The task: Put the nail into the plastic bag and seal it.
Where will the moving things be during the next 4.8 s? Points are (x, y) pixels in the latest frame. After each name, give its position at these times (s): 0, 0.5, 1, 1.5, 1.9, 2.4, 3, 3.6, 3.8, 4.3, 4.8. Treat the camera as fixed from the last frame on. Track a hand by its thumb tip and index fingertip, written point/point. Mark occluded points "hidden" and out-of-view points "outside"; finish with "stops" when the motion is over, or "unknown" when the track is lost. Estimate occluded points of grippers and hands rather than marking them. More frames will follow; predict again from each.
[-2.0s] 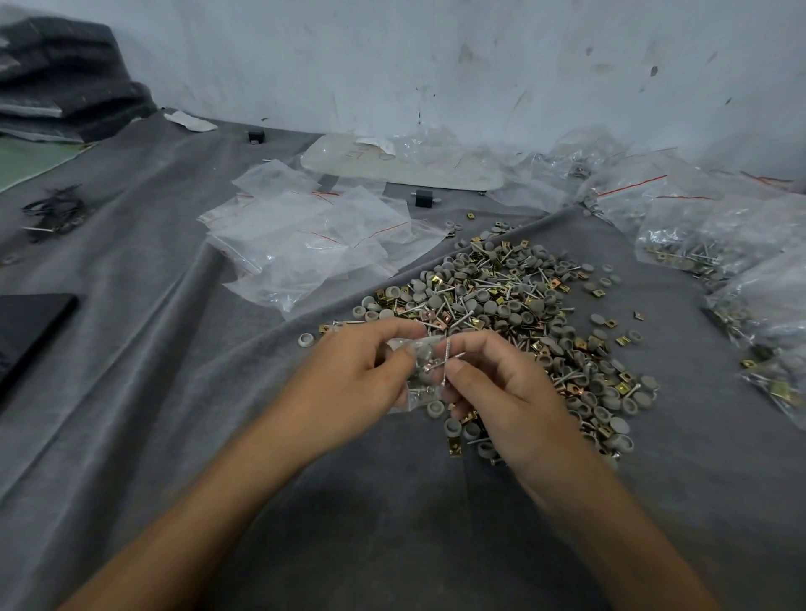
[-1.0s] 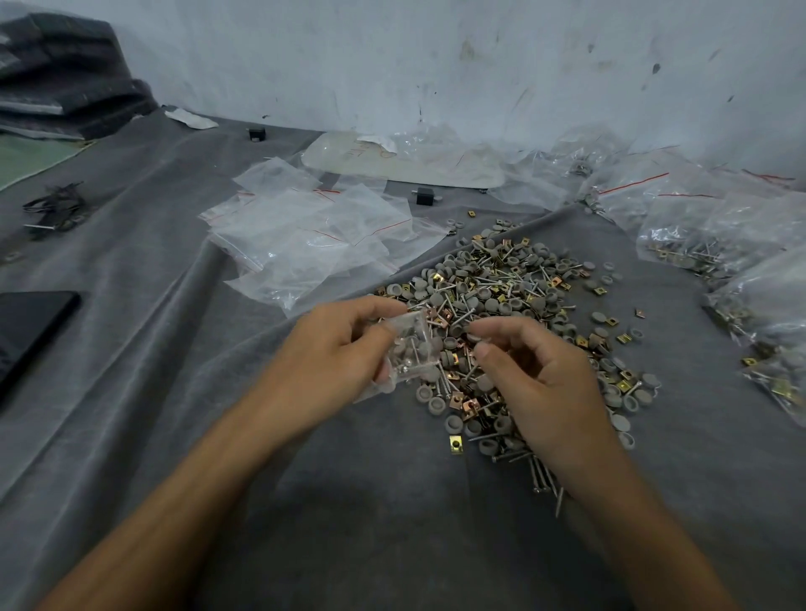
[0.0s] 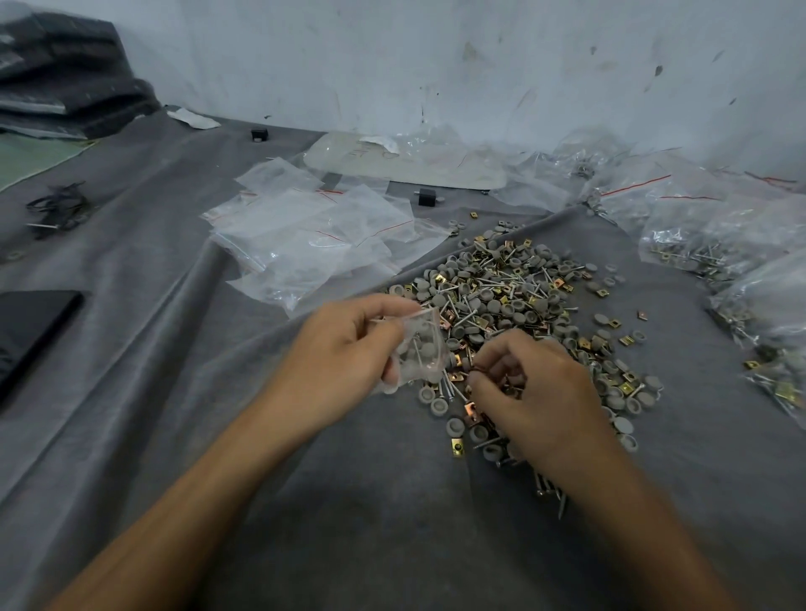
clear zip bag with red strip: (413, 349) (431, 371) (431, 368) (427, 358) (427, 358) (427, 359) (432, 367) (428, 358) (428, 359) (428, 358) (430, 367)
left hand: (397, 322)/(426, 311) (428, 341)/(445, 332) (427, 340)/(446, 332) (417, 332)/(438, 322) (417, 333)/(436, 321) (423, 330)/(442, 323) (417, 341)/(439, 331) (419, 331)/(437, 321) (418, 332)/(437, 323) (422, 333)/(440, 322) (416, 337)/(437, 328)
right hand: (470, 377)/(479, 373) (453, 372)/(465, 375) (466, 357)/(459, 360) (459, 402)/(471, 399) (470, 412)/(467, 405) (468, 411)/(479, 411) (461, 370)/(461, 356) (449, 405)/(451, 402) (447, 409)/(447, 397) (461, 398)/(470, 394) (456, 364)/(462, 358)

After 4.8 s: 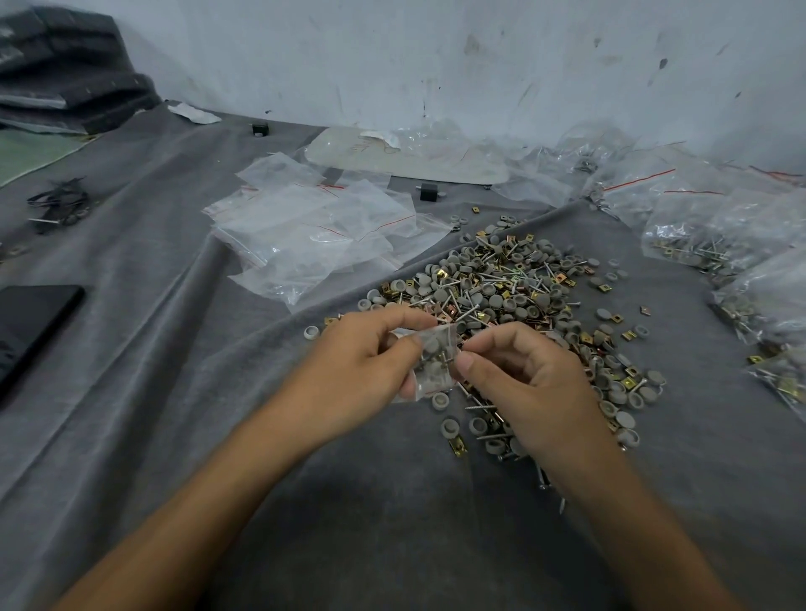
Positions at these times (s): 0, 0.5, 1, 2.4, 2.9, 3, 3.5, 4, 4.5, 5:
clear zip bag with red strip: (432, 362) (429, 353) (429, 353) (430, 355) (428, 355) (429, 356) (432, 365) (443, 381) (504, 369) (495, 361)
left hand: (418, 332)/(439, 322) (410, 330)/(434, 311) (414, 330)/(436, 315) (418, 331)/(439, 318) (419, 328)/(440, 319) (418, 330)/(439, 319) (417, 336)/(441, 324) (455, 323)/(473, 332) (514, 457)/(503, 356) (438, 367)/(488, 373)
right hand: (458, 358)/(465, 353) (440, 451)/(468, 435) (479, 368)/(482, 374) (473, 419)/(491, 410) (489, 365)/(479, 342) (487, 361)/(479, 345) (471, 361)/(465, 352) (449, 378)/(442, 360) (531, 310)/(512, 302) (561, 301)/(544, 293)

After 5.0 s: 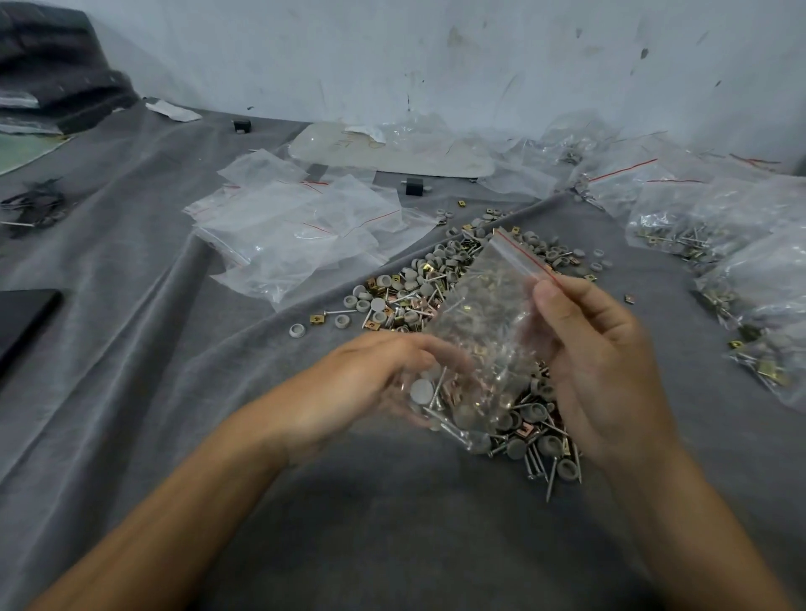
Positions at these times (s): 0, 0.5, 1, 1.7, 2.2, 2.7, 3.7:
clear zip bag with red strip: (479, 353) (451, 370) (458, 390) (465, 404) (457, 398) (450, 394) (438, 377)
left hand: (422, 360)/(472, 365) (433, 316)/(439, 312) (444, 326)/(448, 331) (461, 342)/(461, 353) (447, 337)/(451, 338) (458, 343)/(458, 339) (449, 336)/(440, 326)
right hand: (542, 291)/(525, 284) (481, 331)/(483, 319) (463, 351)/(463, 349) (463, 354)/(464, 360) (461, 351)/(463, 359) (462, 352)/(459, 357) (472, 333)/(468, 337)

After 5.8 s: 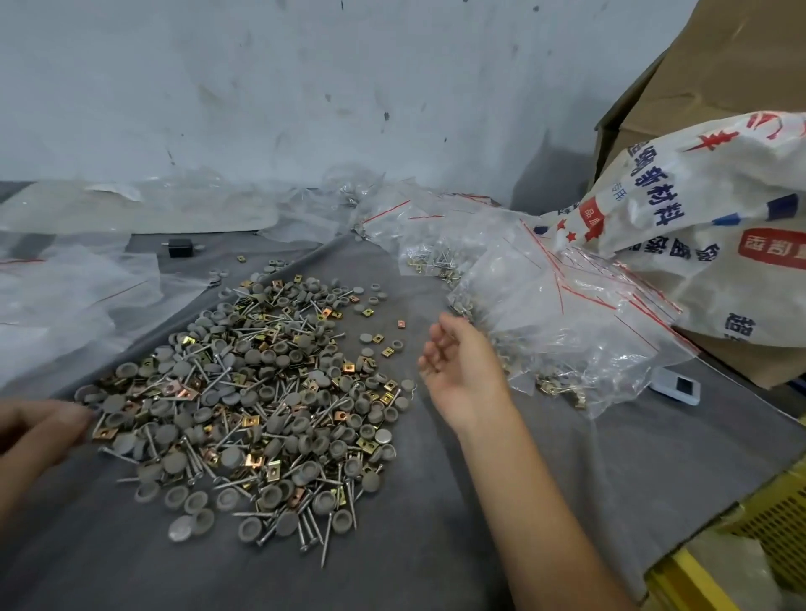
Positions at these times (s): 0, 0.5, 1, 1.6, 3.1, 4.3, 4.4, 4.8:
clear zip bag with red strip: hidden outside outside (173, 422) (184, 397) (143, 400) (127, 396) (86, 434)

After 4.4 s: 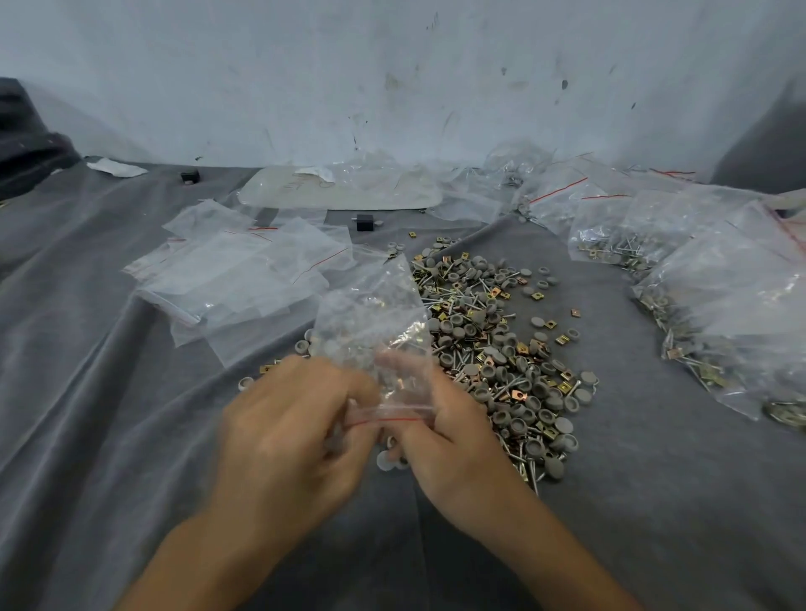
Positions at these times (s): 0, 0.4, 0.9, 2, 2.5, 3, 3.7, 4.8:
clear zip bag with red strip: (375, 340) (347, 366) (329, 397) (349, 399) (352, 399) (355, 398) (357, 395) (352, 408)
left hand: (362, 395)/(368, 409) (343, 381)/(376, 379) (329, 377)/(346, 352) (344, 372)/(355, 367) (338, 366)/(352, 374) (339, 364)/(351, 375) (342, 363)/(355, 365) (347, 368)/(360, 380)
right hand: (382, 407)/(367, 360) (374, 415)/(372, 351) (480, 367)/(468, 356) (440, 366)/(429, 362) (422, 371)/(408, 356) (457, 386)/(443, 379) (399, 383)/(385, 364) (371, 410)/(357, 387)

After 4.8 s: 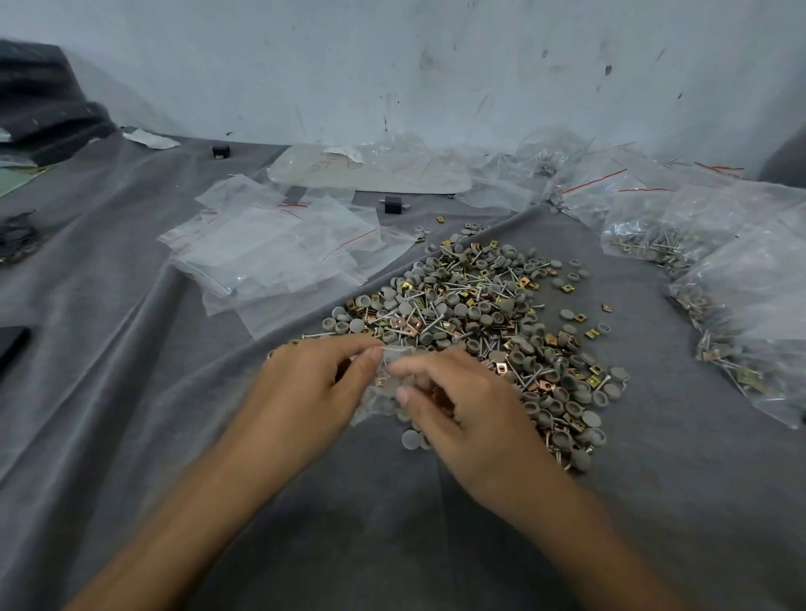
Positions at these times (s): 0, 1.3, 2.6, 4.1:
clear zip bag with red strip: (380, 385) (352, 414) (372, 374) (378, 378)
left hand: (378, 346)/(389, 358) (379, 364)/(390, 343) (372, 346)/(382, 337) (376, 351)/(387, 356)
right hand: (401, 389)/(388, 365) (385, 424)/(360, 399) (482, 406)/(486, 398) (469, 368)/(452, 355)

